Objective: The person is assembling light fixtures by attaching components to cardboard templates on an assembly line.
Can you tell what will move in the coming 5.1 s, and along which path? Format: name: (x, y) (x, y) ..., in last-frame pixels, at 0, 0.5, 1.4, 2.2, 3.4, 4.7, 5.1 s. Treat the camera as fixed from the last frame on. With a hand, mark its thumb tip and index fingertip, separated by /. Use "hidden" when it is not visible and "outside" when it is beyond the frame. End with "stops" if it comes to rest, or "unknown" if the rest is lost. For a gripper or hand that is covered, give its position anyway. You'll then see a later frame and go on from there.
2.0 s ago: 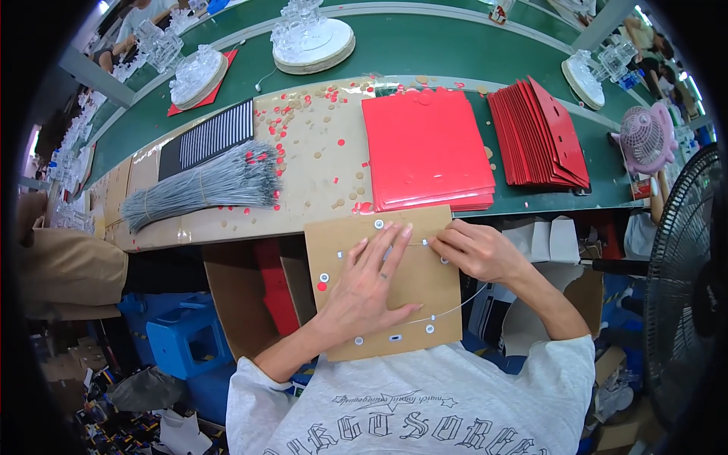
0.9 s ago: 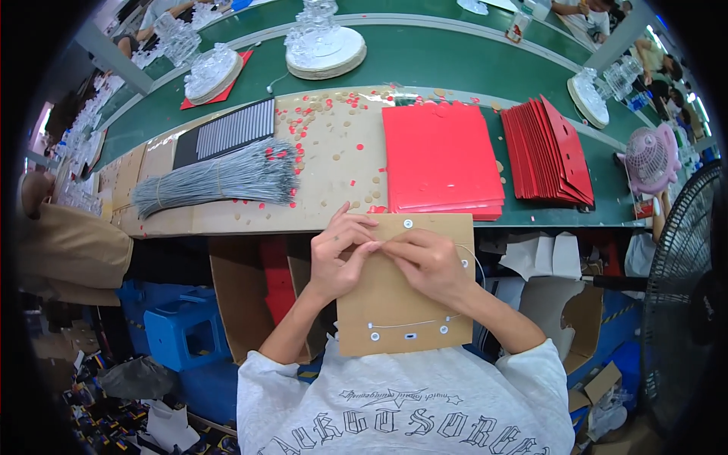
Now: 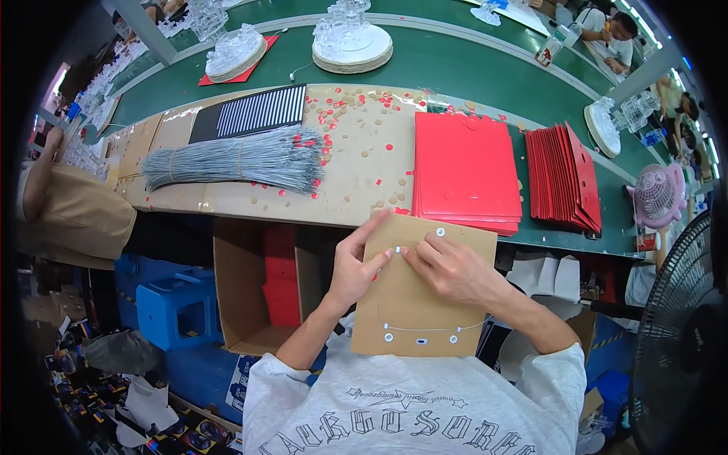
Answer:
square cardboard template, brown with red face: (424, 286) (425, 288) (421, 283) (414, 276) (403, 277) (418, 285) (420, 286)
thin silver wire tie: (480, 323) (483, 321) (477, 263) (462, 266) (410, 327) (422, 334) (427, 327)
left hand: (387, 252)/(380, 203) (389, 257)/(391, 218) (372, 245)/(378, 229) (361, 230)/(365, 244) (375, 242)/(375, 232) (406, 248)/(415, 242) (413, 245)/(414, 234)
right hand: (429, 271)/(415, 246) (428, 267)/(411, 248) (465, 297)/(484, 276) (454, 316)/(463, 290) (426, 245)/(445, 208) (432, 251)/(431, 243) (436, 242)/(439, 238)

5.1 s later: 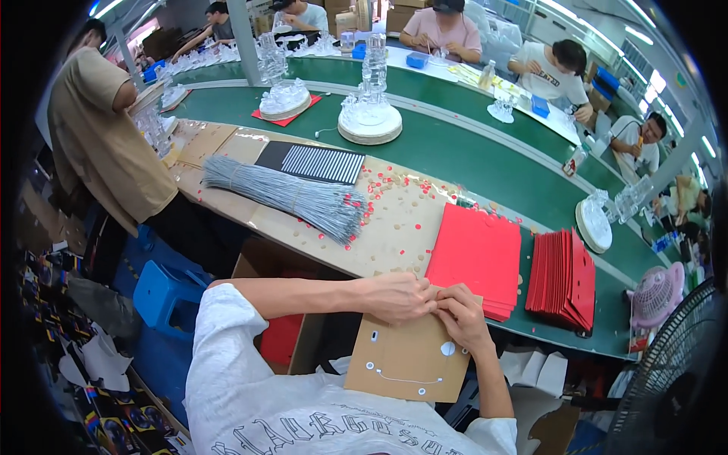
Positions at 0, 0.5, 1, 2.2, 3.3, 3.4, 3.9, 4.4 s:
square cardboard template, brown with red face: (412, 345) (412, 342) (406, 338) (408, 341) (418, 338) (421, 342) (474, 366) (512, 83)
clear light fixture with round white base: hidden hidden hidden hidden hidden hidden (413, 345) (503, 119)
thin silver wire tie: (409, 381) (412, 381) (402, 377) (403, 380) (446, 358) (451, 363) hidden hidden
left hand: (416, 309)/(418, 300) (422, 321)/(419, 311) (395, 303)/(410, 292) (394, 313)/(417, 303) (415, 314)/(428, 301) (419, 318)/(432, 306) (371, 278)/(394, 253) (385, 253)/(381, 247)
right hand: (435, 311)/(438, 307) (434, 304)/(435, 300) (423, 317)/(424, 305) (425, 311)/(425, 303) (437, 356)/(434, 345) (420, 353)/(419, 342) (429, 378)/(435, 364) (575, 118)/(572, 111)

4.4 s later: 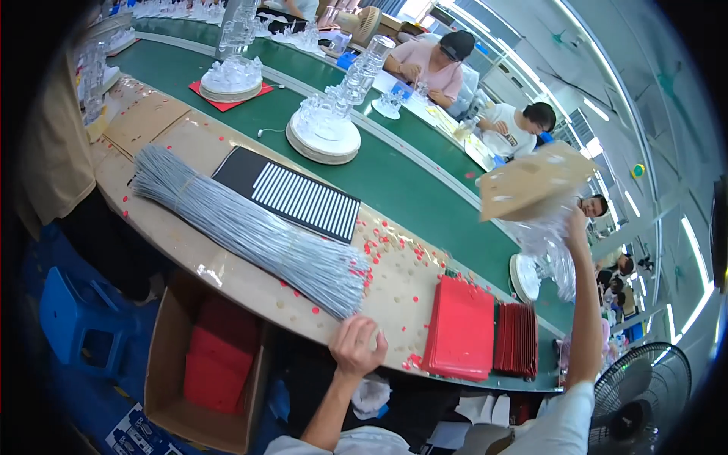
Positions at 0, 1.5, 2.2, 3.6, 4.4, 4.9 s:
square cardboard template, brown with red face: (535, 182) hidden (454, 240) stops
clear light fixture with round white base: (546, 233) hidden (498, 271) stops
clear light fixture with round white base: (330, 117) (382, 273) (306, 371) (397, 408) (388, 395) (405, 396)
square cardboard template, brown with red face: hidden hidden (532, 342) (532, 342) (524, 332) (575, 343)
left hand: (379, 331)/(374, 324) (245, 354)/(313, 303) (313, 414)/(308, 386) (370, 453)/outside (365, 436)/(352, 440) (379, 437)/(372, 452)
right hand: (556, 213)/(553, 204) (597, 374)/(635, 307) (346, 392)/(345, 379) outside/(406, 435) (516, 336)/(517, 332) (590, 402)/(583, 392)

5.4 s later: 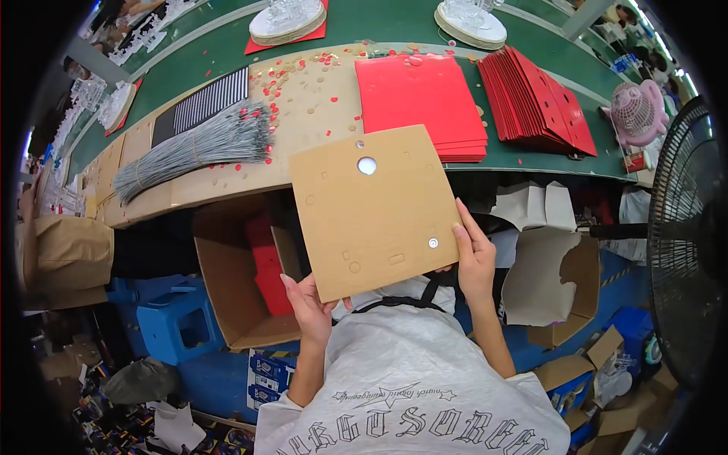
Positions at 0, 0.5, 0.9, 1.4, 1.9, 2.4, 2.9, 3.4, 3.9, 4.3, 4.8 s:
clear light fixture with round white base: (375, 213) (374, 214) (372, 211) (373, 219) (382, 224) (374, 228) (382, 217) (382, 212) (373, 211) stops
square cardboard template, brown with red face: (375, 213) (374, 214) (371, 210) (372, 219) (381, 224) (373, 228) (381, 216) (382, 212) (372, 210) stops
thin silver wire tie: hidden hidden hidden hidden hidden hidden (442, 67) (502, 114) (561, 179) (555, 197) (548, 219)
left hand: (280, 272)/(342, 276) (329, 259)/(283, 214) (327, 233)/(304, 185) (344, 228)/(317, 182) (362, 229)/(351, 196) (363, 241)/(366, 218) (417, 289)/(396, 212) (406, 292)/(420, 240) (397, 290)/(418, 245) (394, 289)/(418, 244) (395, 287)/(420, 239)
right hand: (456, 225)/(455, 200) (453, 234)/(449, 205) (435, 228)/(436, 198) (426, 228)/(419, 198) (288, 135)/(279, 118) (261, 133)/(265, 133) (597, 85)/(583, 72) unknown

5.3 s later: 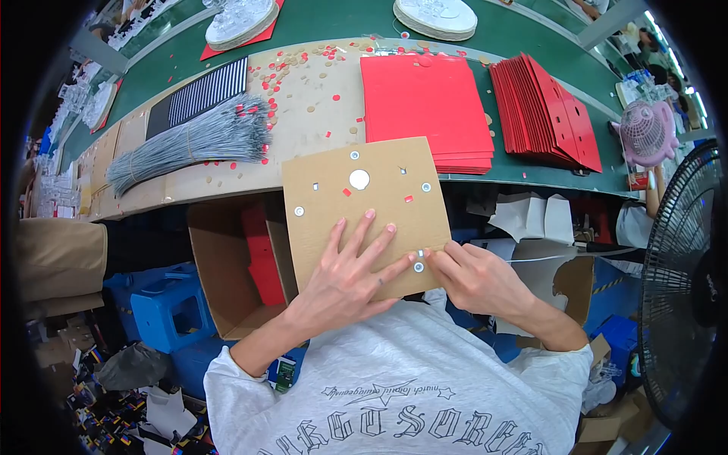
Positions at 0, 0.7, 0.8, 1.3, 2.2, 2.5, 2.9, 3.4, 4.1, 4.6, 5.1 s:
clear light fixture with round white base: (366, 222) (364, 221) (366, 222) (366, 221) (357, 231) (360, 232) (387, 228) (391, 228) (386, 227) stops
square cardboard template, brown with red face: (366, 222) (364, 220) (366, 222) (366, 220) (357, 231) (360, 232) (388, 229) (393, 229) (389, 227) stops
thin silver wire tie: (546, 258) (557, 230) (557, 231) (551, 243) (441, 261) (404, 265) (379, 277) (479, 256) (473, 250) stops
left hand: (387, 301)/(416, 259) (388, 300)/(410, 260) (390, 300)/(412, 261) (395, 296)/(402, 251) (394, 276)/(393, 260) (379, 285)/(378, 275) (363, 277)/(354, 281) (359, 281)/(315, 210) (355, 282)/(313, 210) (352, 287)/(340, 222) (353, 289)/(333, 222)
right hand: (446, 277)/(429, 253) (451, 269)/(434, 250) (449, 271)/(432, 252) (446, 264)/(437, 248) (413, 299)/(406, 238) (421, 300)/(412, 242) (411, 308)/(402, 253) (396, 285)/(381, 278) (404, 290)/(378, 277) (401, 289)/(374, 271) (409, 284)/(381, 269)

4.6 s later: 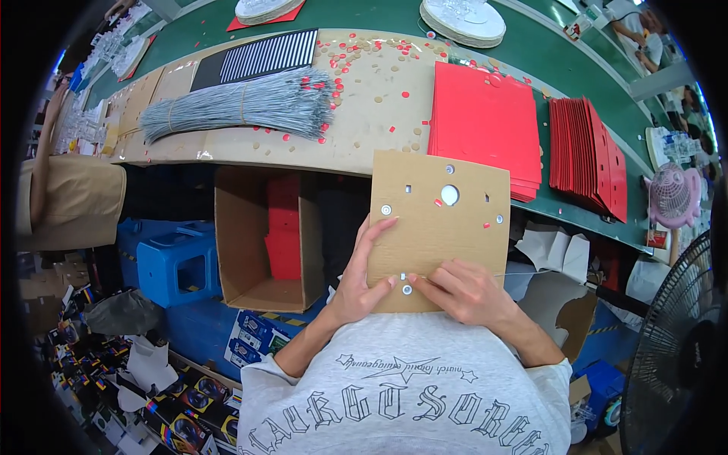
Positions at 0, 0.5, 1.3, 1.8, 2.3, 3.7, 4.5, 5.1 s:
clear light fixture with round white base: (438, 234) (437, 234) (438, 236) (437, 238) (435, 235) (416, 251) stops
square cardboard template, brown with red face: (438, 234) (437, 234) (437, 236) (436, 239) (435, 235) (416, 251) stops
thin silver wire tie: (512, 274) (509, 271) (504, 278) (502, 280) (499, 275) (497, 288) stops
left hand: (389, 284)/(392, 219) (390, 286)/(384, 217) (385, 284)/(391, 267) (383, 272)/(382, 269) (408, 255)/(434, 207) (435, 265)/(456, 221) stops
right hand: (435, 295)/(416, 274) (443, 292)/(423, 273) (425, 291)/(413, 278) (416, 292)/(409, 281) (553, 253)/(545, 240) (489, 237)/(475, 215) (488, 235)/(482, 214) (489, 235)/(481, 215)

